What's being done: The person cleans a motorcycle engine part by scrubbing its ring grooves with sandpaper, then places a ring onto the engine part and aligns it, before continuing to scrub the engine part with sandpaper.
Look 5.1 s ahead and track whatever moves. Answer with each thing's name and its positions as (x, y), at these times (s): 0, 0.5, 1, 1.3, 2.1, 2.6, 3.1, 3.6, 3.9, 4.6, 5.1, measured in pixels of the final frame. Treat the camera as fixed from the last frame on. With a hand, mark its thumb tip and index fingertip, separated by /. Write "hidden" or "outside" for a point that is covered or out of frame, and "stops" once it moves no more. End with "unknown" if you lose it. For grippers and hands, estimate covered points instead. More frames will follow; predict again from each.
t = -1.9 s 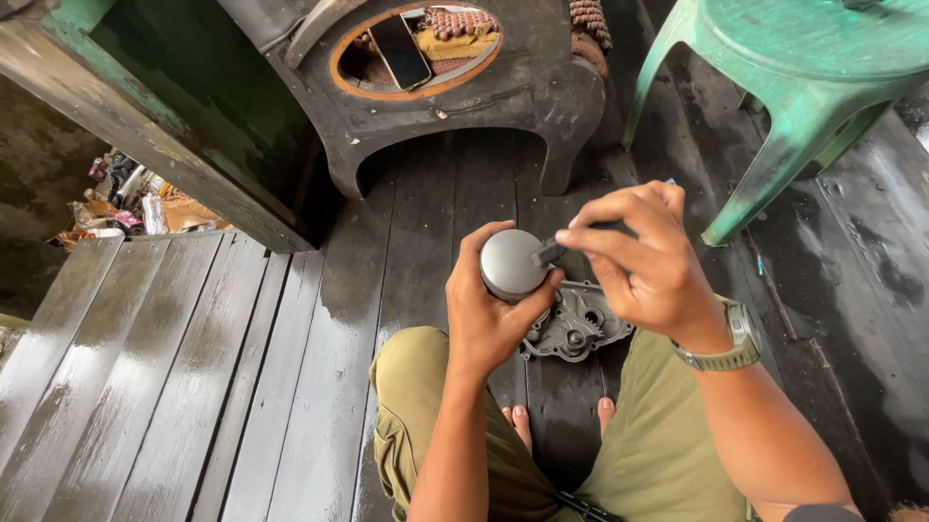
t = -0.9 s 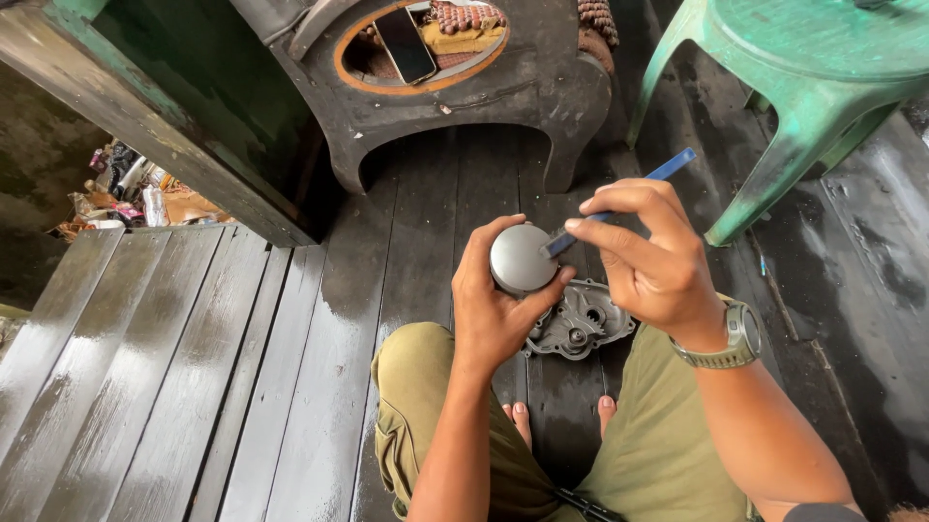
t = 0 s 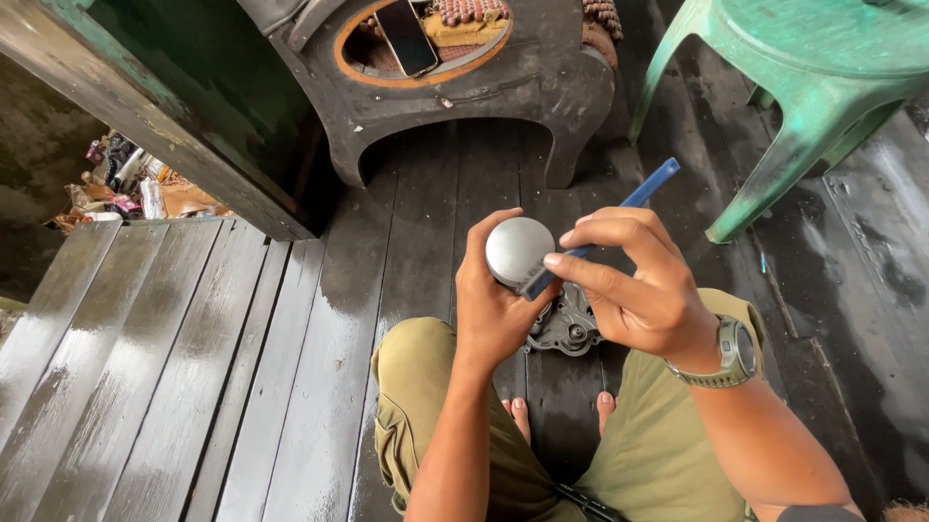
left hand: (566, 273)/(515, 218) (563, 268)/(505, 214) (566, 272)/(511, 218) (569, 272)/(513, 220) (564, 267)/(505, 219) (562, 272)/(509, 221) (575, 278)/(522, 226) (579, 282)/(530, 230) (579, 282)/(533, 228) (574, 286)/(524, 226) (573, 284)/(520, 227)
right hand: (575, 253)/(548, 263) (588, 232)/(559, 239) (583, 245)/(557, 252) (592, 229)/(560, 236) (580, 236)/(557, 234) (580, 236)/(561, 242) (586, 226)/(566, 230) (592, 234)/(569, 245) stops

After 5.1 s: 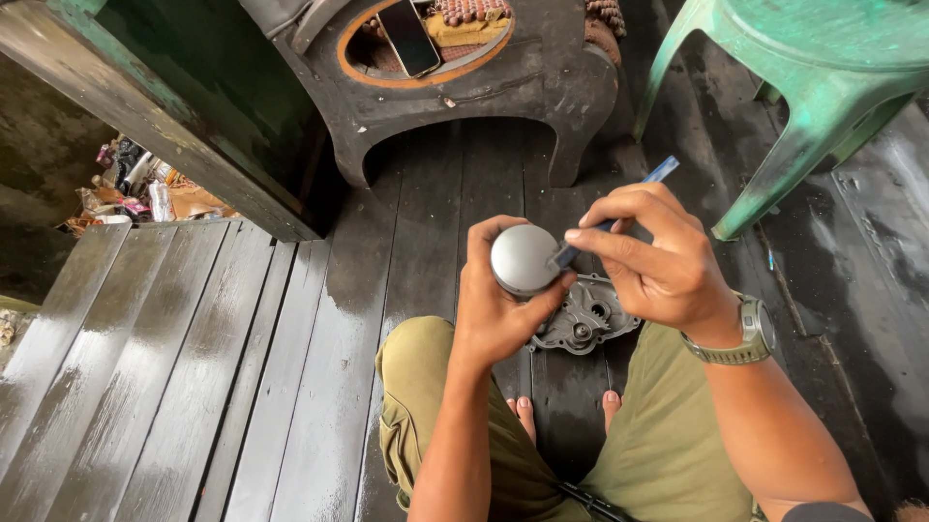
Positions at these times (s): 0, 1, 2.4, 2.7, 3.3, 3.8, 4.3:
gray metal piston: (525, 261) (547, 272) (546, 274) (542, 269) (523, 258) stops
blue stick with sandpaper tip: (613, 219) (626, 199) (615, 219) (612, 226) (604, 222) (598, 225) (596, 236)
left hand: (573, 283)/(520, 227) (568, 292)/(537, 241) (558, 284)/(543, 238) (554, 272)/(540, 223) (576, 287)/(507, 214) (553, 277)/(508, 214) (538, 268)/(512, 214)
right hand: (591, 231)/(571, 241) (603, 212)/(578, 221) (595, 225)/(566, 230) (584, 229)/(564, 232) (595, 222)/(581, 216) stops

